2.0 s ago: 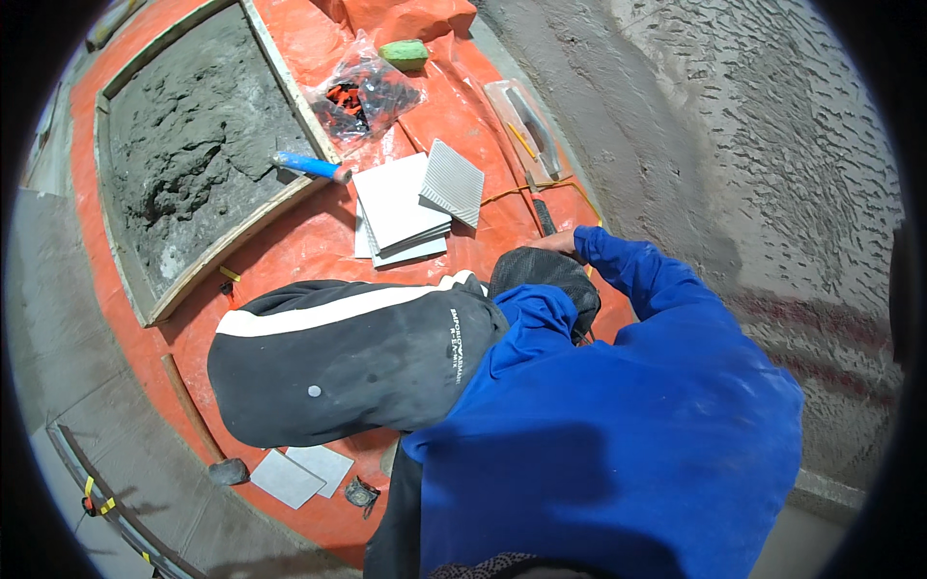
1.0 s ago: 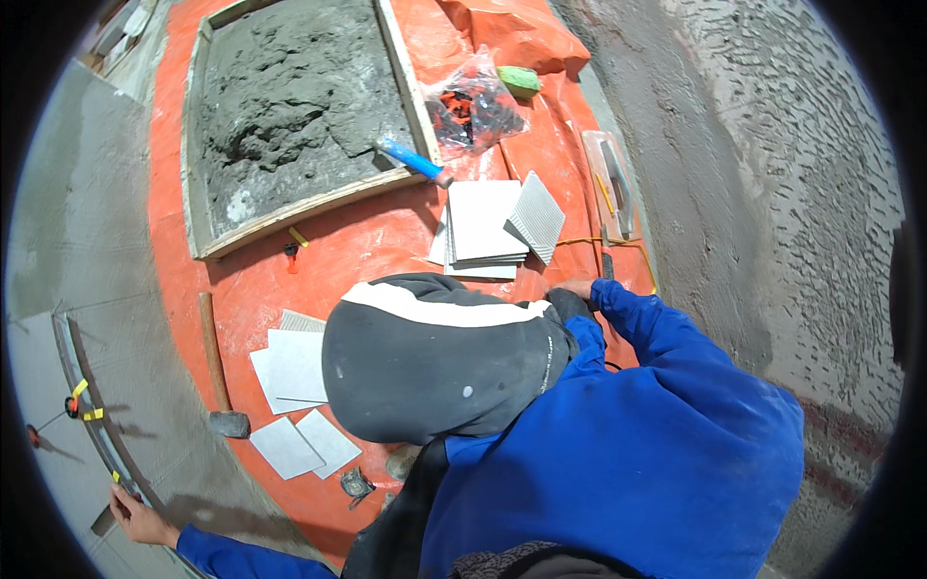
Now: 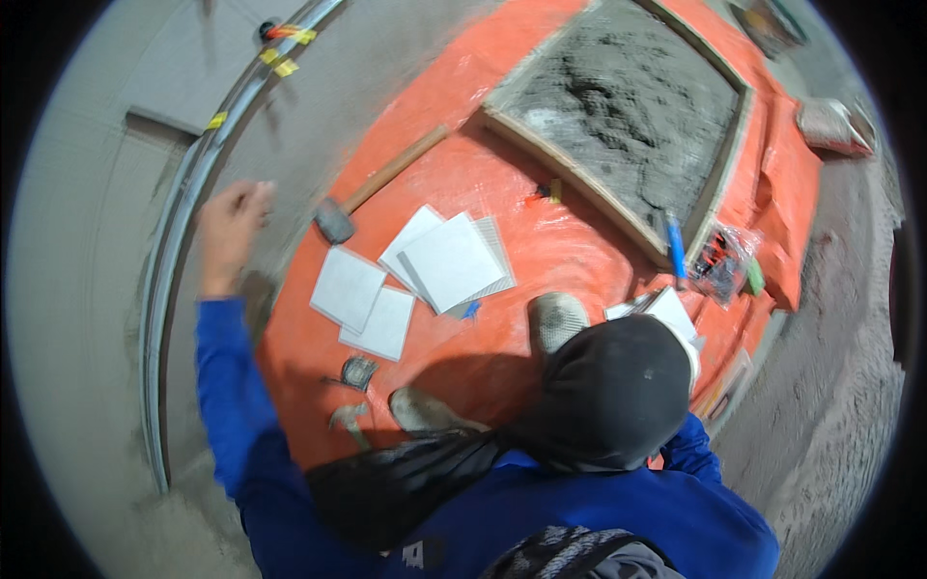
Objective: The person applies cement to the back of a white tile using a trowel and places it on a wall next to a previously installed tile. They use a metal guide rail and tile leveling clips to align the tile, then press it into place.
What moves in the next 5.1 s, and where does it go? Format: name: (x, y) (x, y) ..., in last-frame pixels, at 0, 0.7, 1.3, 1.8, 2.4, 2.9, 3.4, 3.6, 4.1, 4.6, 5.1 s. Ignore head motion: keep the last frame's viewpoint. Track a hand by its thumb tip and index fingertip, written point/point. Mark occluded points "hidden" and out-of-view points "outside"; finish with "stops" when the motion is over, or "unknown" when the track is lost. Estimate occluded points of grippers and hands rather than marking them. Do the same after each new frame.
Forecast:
white square tile: (348, 288) (357, 282) (340, 293) (270, 126) (181, 156) (174, 191) (172, 199) (170, 204) (173, 215) (167, 212) (307, 226)
left hand: (263, 192)/(267, 202) (359, 306)/(312, 275) (319, 282)/(316, 276) (216, 140)/(226, 134) (177, 203)/(183, 177) (161, 213)/(161, 203) (158, 218)/(160, 205) (151, 220)/(159, 208) (132, 228)/(155, 211) (139, 233)/(158, 225) (260, 224)/(268, 209)
right hand: (632, 328)/(630, 319) (555, 324)/(553, 323) (546, 309)/(542, 306) (330, 138)/(339, 117) (238, 144)/(245, 143) (259, 162)/(264, 133) (254, 183)/(249, 144) (251, 189)/(245, 151) (250, 198)/(242, 167) (246, 201)/(237, 158) (484, 215)/(454, 186)

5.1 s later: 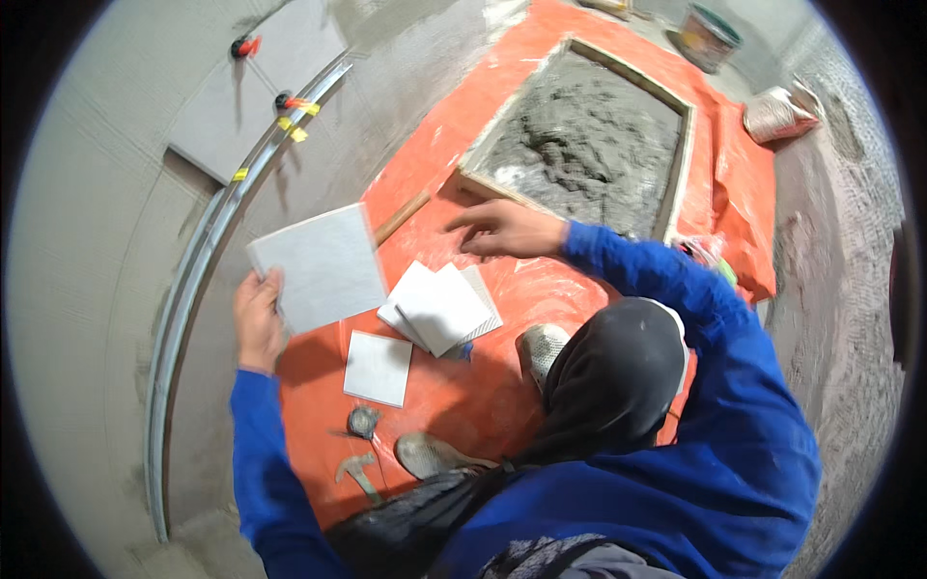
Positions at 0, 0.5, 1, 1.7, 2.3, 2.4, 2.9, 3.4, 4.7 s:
white square tile: (319, 269) (416, 238) (422, 276) (406, 306) (409, 307) (409, 306) (402, 305) (389, 311) (397, 294)
blue-handled trowel: hidden (628, 231) (628, 231) (628, 231) (627, 238) (630, 235) (658, 218) (626, 179) (620, 243)
left hand: (276, 269)/(282, 257) (357, 227)/(379, 225) (395, 263)/(410, 244) (399, 286)/(413, 270) (397, 286)/(412, 270) (397, 288)/(411, 272) (417, 294)/(412, 273) (381, 291)/(392, 275) (392, 279)/(395, 257)
right hand: (466, 252)/(440, 231) (469, 282)/(459, 249) (483, 310)/(451, 289) (644, 261)/(654, 242) (634, 271)/(645, 264) (639, 266)/(649, 262) (666, 254)/(666, 250) (631, 207)/(630, 196) (626, 291)/(630, 248)

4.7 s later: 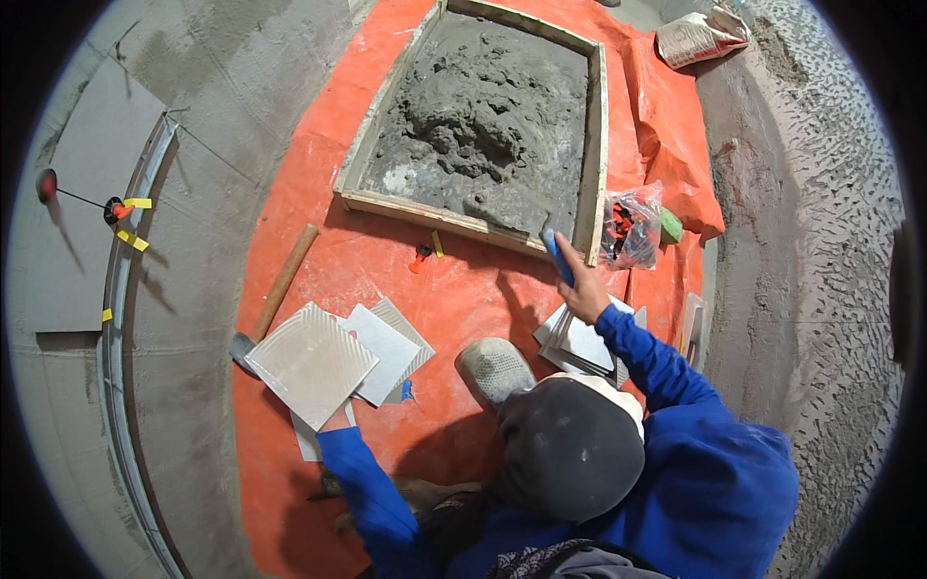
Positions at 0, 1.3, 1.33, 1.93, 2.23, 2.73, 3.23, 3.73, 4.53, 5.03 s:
white square tile: (311, 365) (306, 372) (306, 373) (313, 368) (307, 388) (314, 379) (315, 373) (316, 372) (329, 362) (365, 339)
blue-handled trowel: (546, 232) (532, 242) (532, 242) (594, 206) (576, 195) (526, 163) (534, 165) (547, 168) (572, 210) (560, 219)
left hand: (300, 353)/(297, 321) (292, 345)/(293, 316) (292, 346)/(292, 317) (297, 348)/(296, 320) (295, 370)/(290, 340) (300, 367)/(304, 337) (292, 357)/(306, 326) (279, 361)/(303, 329) (289, 357)/(310, 329) (324, 357)/(339, 334)
right hand: (563, 277)/(558, 230) (569, 259)/(548, 228) (570, 259)/(547, 231) (638, 203)/(620, 195) (610, 175)/(594, 178) (567, 159)/(539, 151) (545, 186)/(545, 189) (553, 188)/(553, 192) (578, 237)/(579, 222) (569, 249)/(576, 229)

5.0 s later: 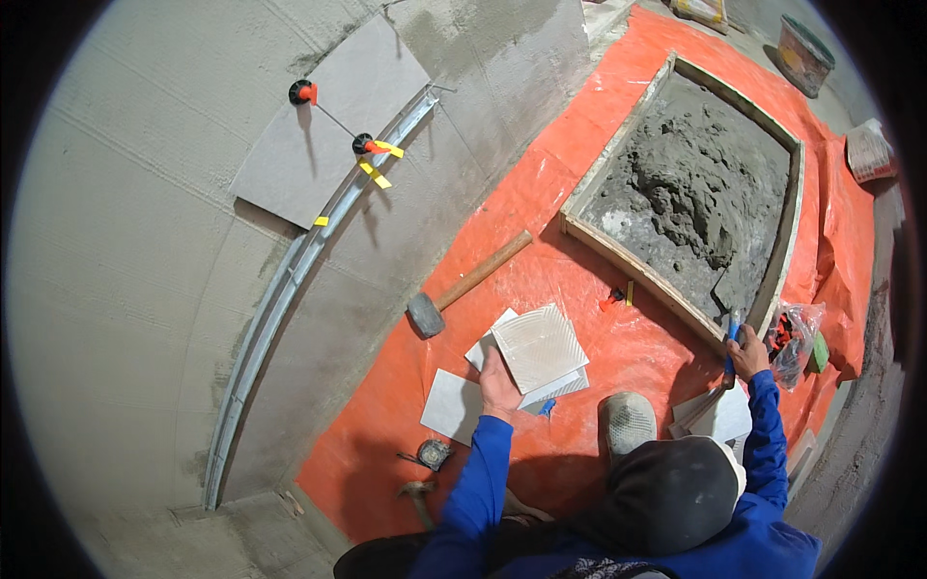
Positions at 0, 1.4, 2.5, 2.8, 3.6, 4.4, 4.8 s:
white square tile: (539, 347) (536, 347) (536, 347) (536, 347) (543, 343) (560, 334) (542, 323)
left hand: (492, 347)/(514, 334) (290, 215)/(265, 214) (284, 215)/(261, 208) (280, 220)/(259, 213) (529, 351)/(494, 333) (518, 324)/(529, 316) (505, 321)/(516, 317)
right hand: (732, 343)/(743, 326) (407, 73)/(415, 42) (418, 71)/(412, 45) (423, 65)/(431, 37) (576, 350)/(578, 328) (569, 357)/(550, 380) (588, 331)/(576, 325)

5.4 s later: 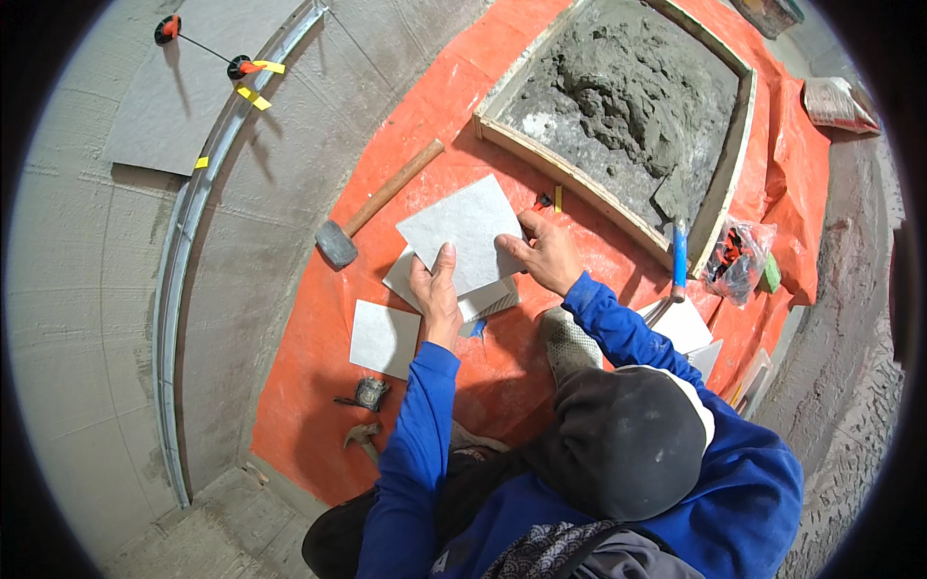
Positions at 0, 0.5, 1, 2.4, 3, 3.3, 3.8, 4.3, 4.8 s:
white square tile: (462, 234) (449, 257) (434, 250) (436, 228) (418, 239) (409, 240) (410, 243) (404, 248) (417, 248)
blue-handled trowel: (679, 223) (679, 223) (679, 223) (699, 122) (501, 244) (625, 176) (681, 162) (711, 196) (680, 167)
left hand: (448, 244)/(440, 234) (405, 255)/(434, 234) (384, 253)/(412, 223) (386, 235)/(412, 198) (374, 253)/(396, 214) (361, 255)/(388, 216) (362, 265)/(392, 228) (361, 270)/(392, 234) (362, 260)/(396, 222)
right hand: (501, 239)/(517, 236) (513, 266)/(512, 257) (675, 249)/(692, 245) (718, 191)/(708, 164) (554, 305)/(543, 259) (641, 236)/(648, 200) (683, 177)/(684, 176) (712, 209)/(709, 208) (685, 183)/(681, 174)

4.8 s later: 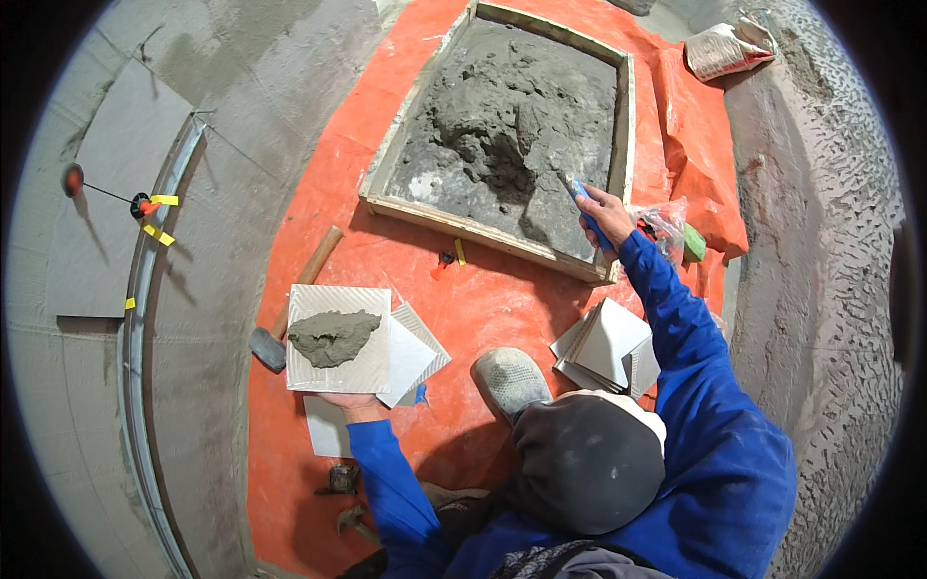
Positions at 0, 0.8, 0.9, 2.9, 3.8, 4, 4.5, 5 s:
white square tile: (339, 339) (333, 321) (330, 317) (346, 351) (368, 328) (374, 312) (337, 322) (311, 329)
blue-handled trowel: (569, 182) (425, 311) (422, 305) (592, 142) (565, 153) (563, 134) (436, 306) (327, 351)
left hand: (294, 362)/(314, 319) (296, 349)/(298, 313) (294, 346)/(296, 307) (300, 374)/(313, 331) (317, 349)/(333, 308) (325, 336)/(342, 294) (298, 356)/(297, 320) (281, 358)/(276, 322)
right hand: (578, 196)/(573, 187) (501, 343)/(457, 321) (499, 337)/(451, 313) (609, 158)/(602, 145) (589, 178)/(579, 156) (605, 197)/(586, 145) (553, 316)/(474, 323) (472, 346)/(331, 354)

